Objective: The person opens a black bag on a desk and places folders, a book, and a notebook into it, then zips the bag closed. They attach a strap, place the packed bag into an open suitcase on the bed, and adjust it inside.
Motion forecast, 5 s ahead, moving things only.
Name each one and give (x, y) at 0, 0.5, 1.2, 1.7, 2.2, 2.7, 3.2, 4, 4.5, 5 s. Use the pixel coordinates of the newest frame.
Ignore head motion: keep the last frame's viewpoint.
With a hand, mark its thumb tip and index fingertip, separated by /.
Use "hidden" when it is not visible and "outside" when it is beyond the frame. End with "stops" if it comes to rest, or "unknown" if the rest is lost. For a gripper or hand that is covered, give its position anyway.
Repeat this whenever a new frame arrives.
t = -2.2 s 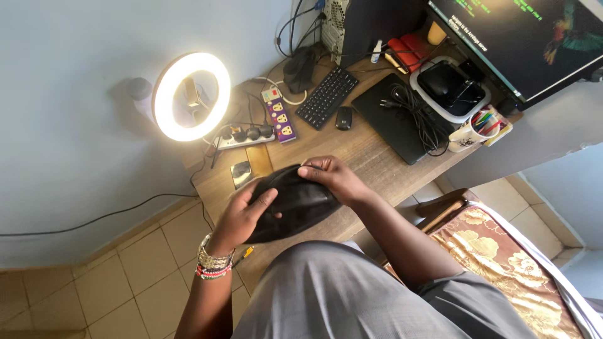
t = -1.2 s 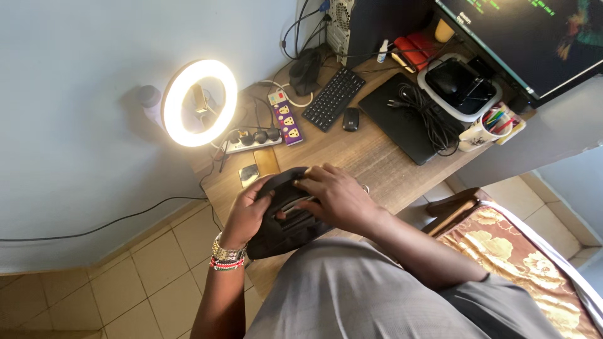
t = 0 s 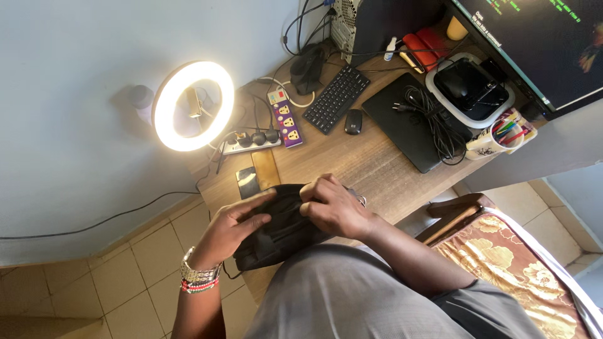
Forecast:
black zippered bag: (285, 227) (273, 230) (273, 232) (269, 227) (288, 209) (291, 198) (310, 179) (301, 175) (288, 177) (296, 183)
left hand: (265, 220)/(268, 206) (265, 219)/(270, 203) (259, 225)/(264, 215) (249, 210)/(257, 204) (268, 204)/(274, 177) (270, 181)/(247, 151) (268, 170)/(255, 146) (279, 183)/(272, 182) (267, 189)/(259, 188) (275, 204)/(266, 195)
right hand: (305, 214)/(302, 209) (297, 235)/(295, 220) (289, 213)/(293, 189) (291, 209)/(278, 193) (294, 212)/(288, 185) (312, 220)/(313, 195) (307, 168)/(305, 163) (331, 151)/(334, 138) (335, 164)/(336, 156) (343, 161)/(345, 160)

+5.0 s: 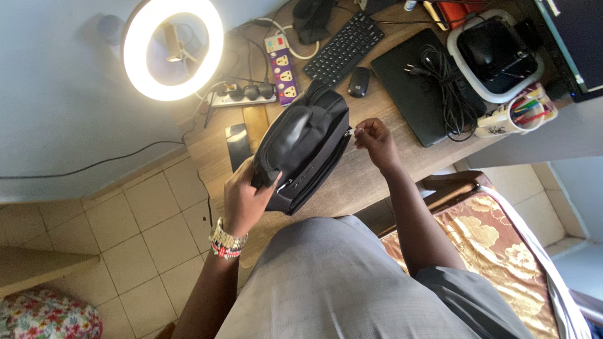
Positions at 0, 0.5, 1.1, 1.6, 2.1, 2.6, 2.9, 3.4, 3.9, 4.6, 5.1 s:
black zippered bag: (303, 151) (313, 156) (335, 170) (313, 155) (302, 137) (310, 168) (309, 173) (307, 174) (332, 168) (354, 149) (354, 149)
left hand: (280, 174)/(270, 163) (285, 186)/(279, 158) (315, 214)/(333, 189) (283, 173)/(285, 149) (263, 157)/(261, 137) (268, 178)/(260, 179) (263, 184)/(257, 178) (256, 188)/(249, 192) (284, 201)/(276, 209) (291, 105)/(288, 111) (323, 48)/(321, 41)
right hand: (358, 130)/(359, 129) (370, 136)/(367, 136) (354, 118)/(343, 123) (348, 120)/(337, 126) (337, 142)/(328, 107) (343, 154)/(333, 133) (365, 145)/(356, 150) (371, 173)/(372, 177) (386, 164)/(396, 168) (327, 152)/(334, 128) (327, 154)/(334, 130)

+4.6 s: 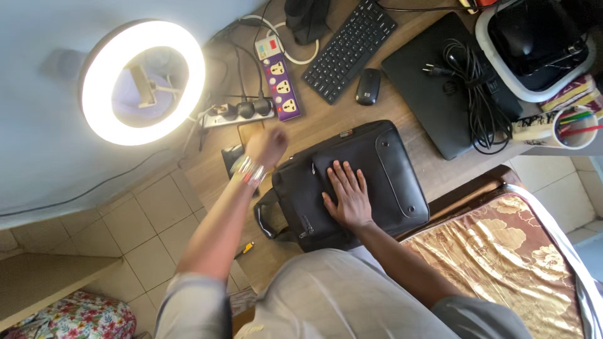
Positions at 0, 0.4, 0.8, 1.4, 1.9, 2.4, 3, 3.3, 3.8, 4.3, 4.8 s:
black padded shoulder strap: (307, 19) (307, 19) (304, 15) (294, 1) (296, 162) (294, 198) (298, 220) (240, 218) (227, 211) (276, 228) (280, 214)
left hand: (283, 140)/(280, 144) (316, 57)/(313, 48) (318, 55)/(310, 32) (298, 6)/(296, 6) (277, 193)/(280, 180) (297, 256)/(304, 250) (251, 236)/(259, 233) (216, 244)/(231, 222) (203, 260)/(219, 226) (219, 245)/(218, 225) (273, 283)/(280, 238)
right hand: (324, 195)/(331, 168) (324, 197)/(331, 169) (326, 197)/(333, 170) (322, 195)/(331, 166) (326, 189)/(334, 164) (318, 234)/(306, 227) (299, 252)/(288, 229) (284, 277)/(258, 257) (272, 278)/(269, 240) (267, 285)/(259, 277) (267, 253)/(262, 248)

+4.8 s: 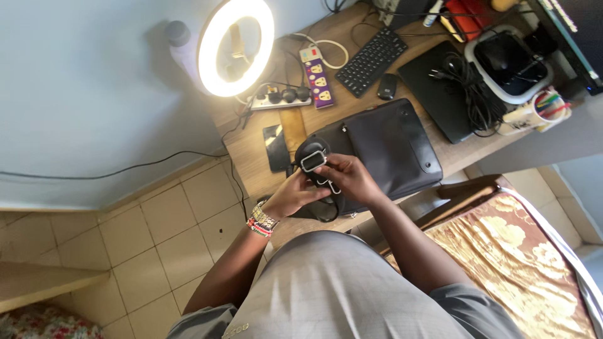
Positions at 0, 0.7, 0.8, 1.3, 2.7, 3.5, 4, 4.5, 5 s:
black padded shoulder strap: (316, 168) (297, 175) (297, 178) (315, 213) (276, 187) (295, 196) (283, 183) (276, 185) (278, 192)
left hand: (325, 192)/(328, 164) (261, 153)/(271, 146) (261, 159)/(271, 152) (295, 222)/(299, 207) (272, 187)/(271, 172) (286, 197)/(284, 178) (269, 178)/(263, 173) (257, 179)/(259, 171) (268, 180)/(261, 178)
right hand: (319, 170)/(313, 169) (320, 186)/(330, 168) (321, 188)/(325, 171) (327, 216)/(332, 205) (297, 211)/(289, 201) (306, 187)/(312, 201) (304, 191)/(295, 197) (301, 193)/(298, 182) (310, 212)/(298, 180)

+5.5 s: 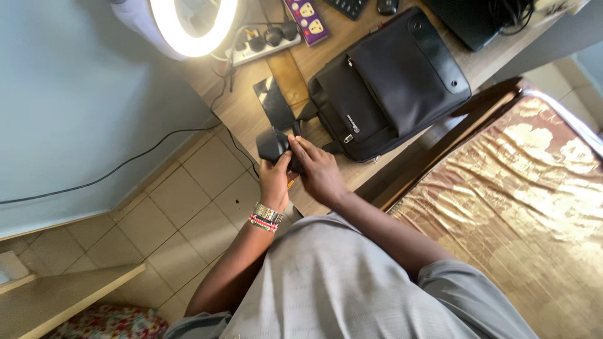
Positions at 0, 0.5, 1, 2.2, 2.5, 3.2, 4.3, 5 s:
black padded shoulder strap: (280, 150) (396, 104) (397, 105) (420, 136) (421, 145) (357, 183) (398, 156) (345, 147)
left hand: (287, 151)/(283, 143) (336, 89)/(328, 70) (335, 78)/(328, 69) (374, 147)/(373, 144) (352, 101)/(354, 105) (367, 125)/(366, 122) (336, 89)/(330, 87) (368, 103)/(363, 111)
right hand: (301, 171)/(292, 137) (389, 123)/(387, 107) (393, 115)/(388, 102) (412, 149)/(411, 133) (411, 159)/(412, 145) (361, 192)/(353, 181) (392, 168)/(391, 152) (359, 130)/(355, 130)

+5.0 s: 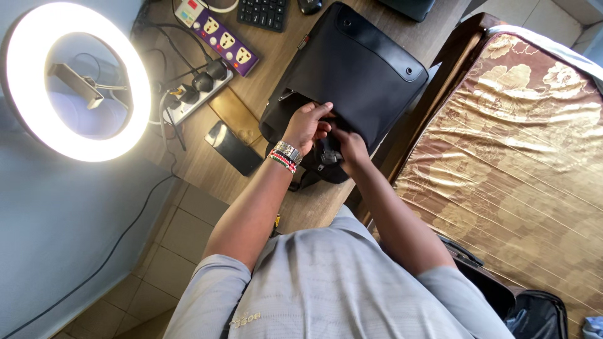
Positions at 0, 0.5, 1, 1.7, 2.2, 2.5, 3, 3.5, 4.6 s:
black zippered bag: (343, 89) (343, 85) (335, 89) stops
black padded shoulder strap: (326, 149) (322, 129) (333, 124) hidden hidden hidden hidden hidden hidden
left hand: (329, 102)/(328, 111) (320, 118)/(314, 125) (321, 105)/(322, 107) (298, 115)/(295, 111) (285, 105)/(285, 102) (316, 131)/(317, 127) (339, 152)/(340, 150) (268, 179)/(260, 173) (262, 161)/(270, 166)
right hand: (334, 128)/(329, 127) (328, 109)/(320, 110) (363, 137)/(349, 129) (323, 157)/(337, 130) (324, 149)/(330, 113) (323, 151)/(331, 113) (341, 141)/(334, 111) (365, 132)/(350, 136) (282, 161)/(295, 168)

